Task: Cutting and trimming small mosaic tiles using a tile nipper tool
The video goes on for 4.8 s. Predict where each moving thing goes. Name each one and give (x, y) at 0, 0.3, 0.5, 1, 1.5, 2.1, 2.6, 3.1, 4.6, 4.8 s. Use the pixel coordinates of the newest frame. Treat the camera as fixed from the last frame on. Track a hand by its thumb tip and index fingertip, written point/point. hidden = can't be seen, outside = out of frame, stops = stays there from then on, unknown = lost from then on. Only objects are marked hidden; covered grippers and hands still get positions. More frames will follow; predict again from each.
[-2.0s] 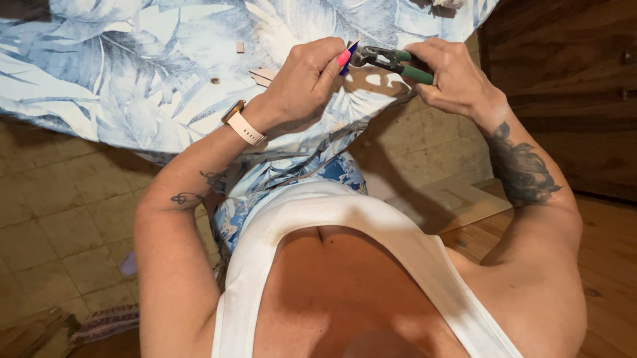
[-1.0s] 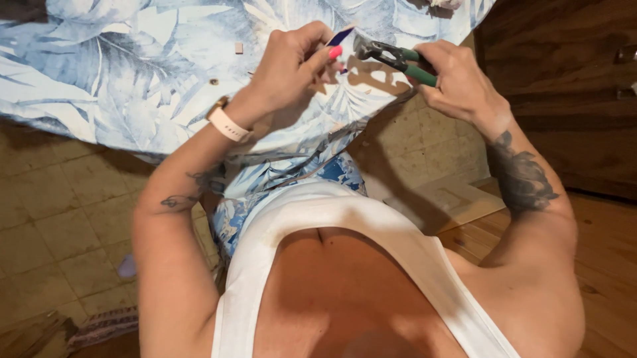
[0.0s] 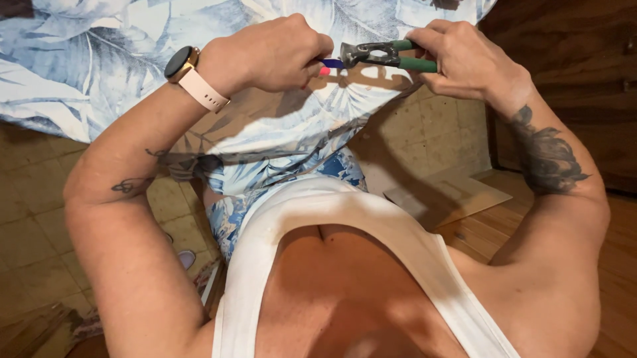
green-handled tile nippers: (386, 56) (383, 61) (383, 61) (393, 50) (393, 49) (398, 51) (396, 52) (393, 50) (392, 55) (391, 57)
dark blue mosaic tile piece: (332, 64) (330, 63) (330, 64) (346, 40) (347, 35) (347, 28) (355, 35) (354, 35) (347, 45) (346, 47)
left hand: (314, 67)/(302, 65) (312, 68)/(302, 69) (311, 68)/(304, 70) (341, 40)/(341, 52) (344, 30)/(341, 49) (346, 25)/(345, 14) (353, 31)/(341, 31) (353, 33)/(340, 31) (347, 35)/(354, 23) (346, 36)/(353, 25)
right hand: (428, 71)/(408, 38) (426, 73)/(409, 48) (425, 72)/(410, 49) (421, 69)/(424, 59) (430, 79)/(428, 68) (425, 72)/(418, 68) (422, 70)/(416, 49) (423, 70)/(412, 39) (424, 69)/(409, 47) (421, 70)/(407, 47)

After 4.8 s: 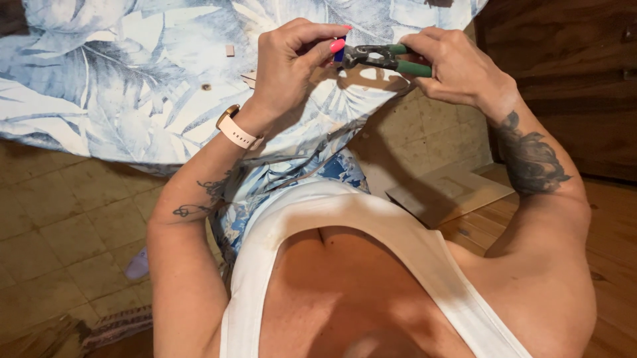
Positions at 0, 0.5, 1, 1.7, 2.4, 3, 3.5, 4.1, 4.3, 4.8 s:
left hand: (339, 40)/(345, 28) (339, 41)/(346, 32) (335, 34)/(340, 41) (345, 49)/(332, 71) (344, 49)/(338, 73) (340, 49)/(333, 69) (337, 50)/(336, 71) (337, 49)/(334, 65) (335, 49)/(333, 69) (335, 50)/(328, 72)
right hand: (416, 70)/(401, 47) (423, 73)/(405, 52) (426, 72)/(409, 55) (428, 70)/(418, 54) (427, 74)/(409, 54) (426, 73)/(407, 53) (423, 70)/(409, 56) (418, 71)/(402, 47) (425, 75)/(404, 53) (427, 72)/(405, 55)

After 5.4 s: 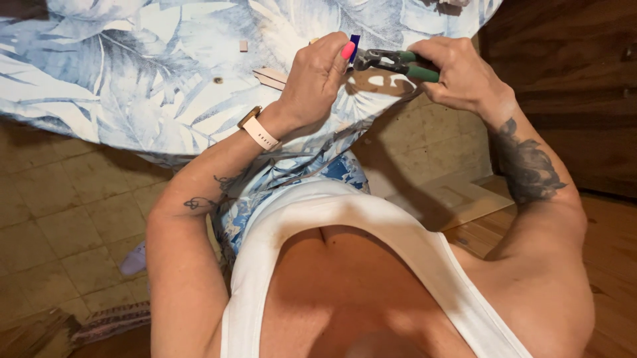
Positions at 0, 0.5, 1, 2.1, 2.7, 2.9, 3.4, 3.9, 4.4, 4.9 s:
green-handled tile nippers: (396, 63) (399, 62) (398, 62) (398, 60) (402, 57) (406, 53) (402, 54) (397, 55) stops
left hand: (347, 48)/(343, 70) (352, 52)/(344, 70) (351, 54)/(342, 72) (350, 53)/(340, 72) (348, 55)/(347, 71) (345, 64)/(334, 74) (343, 40)/(361, 37) (343, 49)/(350, 53) stops

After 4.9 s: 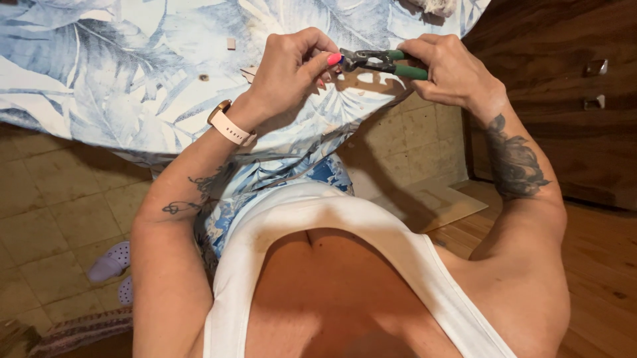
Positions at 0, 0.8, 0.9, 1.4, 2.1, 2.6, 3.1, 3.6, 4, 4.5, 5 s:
green-handled tile nippers: (383, 63) (392, 44) (400, 33) (390, 14) (350, 0) (264, 18) (266, 33) (269, 38) (271, 33) stops
dark blue mosaic tile piece: (338, 59) (326, 43) (319, 44) (211, 53) (175, 52) (199, 50) (191, 50) (195, 54) (192, 45) (192, 44) (220, 45)
left hand: (337, 53)/(338, 60) (330, 49)/(334, 44) (323, 57)/(327, 43) (220, 62)/(220, 44) (170, 50)/(173, 40) (203, 56)/(193, 48) (201, 56)/(187, 55) (206, 61)/(189, 55) (176, 41)/(198, 62) (177, 39)/(199, 62) (164, 31)/(194, 23)
right hand: (421, 77)/(402, 55) (400, 61)/(394, 55) (397, 59)/(389, 46) (379, 51)/(369, 34) (340, 34)/(335, 30) (285, 22)/(281, 4) (296, 30)/(282, 16) (295, 36)/(285, 21) (303, 33)/(289, 17) (295, 38)/(286, 20) (309, 35)/(298, 24)

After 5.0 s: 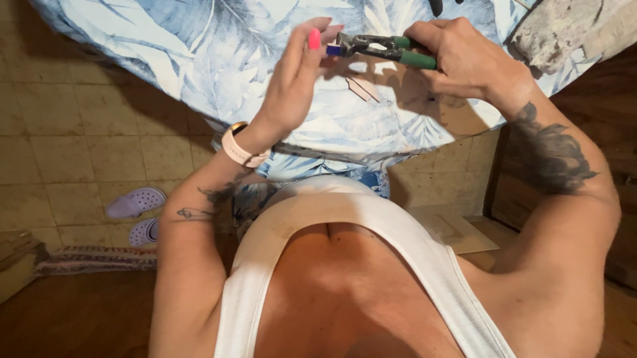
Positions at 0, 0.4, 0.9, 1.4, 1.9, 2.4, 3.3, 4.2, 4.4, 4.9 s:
green-handled tile nippers: (386, 49) (384, 43) (382, 43) (386, 41) (451, 52) (484, 81) (477, 84) (465, 91) (463, 95) (463, 96)
narrow blue tile strip with beige back: (357, 91) (357, 91) (357, 91) (357, 91) (357, 91) (357, 91) (365, 90) (426, 88) (428, 87) (434, 89)
left hand: (317, 38)/(332, 31) (328, 30)/(349, 36) (328, 34)/(345, 36) (334, 33)/(353, 30) (328, 28)/(352, 10) (360, 54)/(362, 56) (361, 79)/(361, 84) (426, 86)/(426, 97) (429, 84)/(429, 95) (438, 84)/(433, 97)
right hand: (424, 65)/(416, 51) (415, 56)/(411, 41) (413, 58)/(414, 47) (418, 47)/(425, 42) (451, 77)/(447, 72) (457, 104)/(446, 94) (454, 108)/(440, 97) (495, 110)/(492, 93) (494, 113)/(489, 90) (497, 117)/(490, 94)

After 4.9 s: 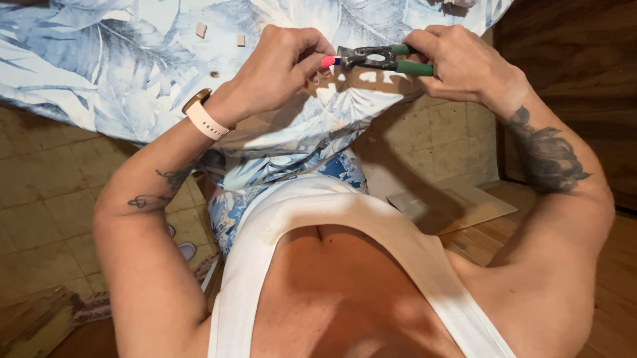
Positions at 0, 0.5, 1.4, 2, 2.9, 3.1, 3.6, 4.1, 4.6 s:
green-handled tile nippers: (384, 60) (390, 54) (347, 31) (269, 21) (267, 25) (265, 25) (254, 15) stops
narrow blue tile strip with beige back: (335, 61) (344, 56) (275, 50) (205, 51) (204, 49) (200, 49) (187, 46) (197, 45) (191, 39)
left hand: (328, 53)/(330, 68) (335, 50)/(337, 66) (269, 49)/(271, 58) (191, 48)/(197, 55) (190, 46)/(196, 52) (188, 47)/(193, 51) (172, 45)/(184, 53) (183, 44)/(186, 55) (178, 35)/(189, 53)
right hand: (424, 72)/(411, 50) (427, 66)/(423, 48) (373, 44)/(373, 32) (299, 28)/(290, 13) (292, 33)/(284, 13) (293, 31)/(290, 18) (277, 22)/(285, 7) (281, 24)/(274, 5) (282, 23)/(272, 3)

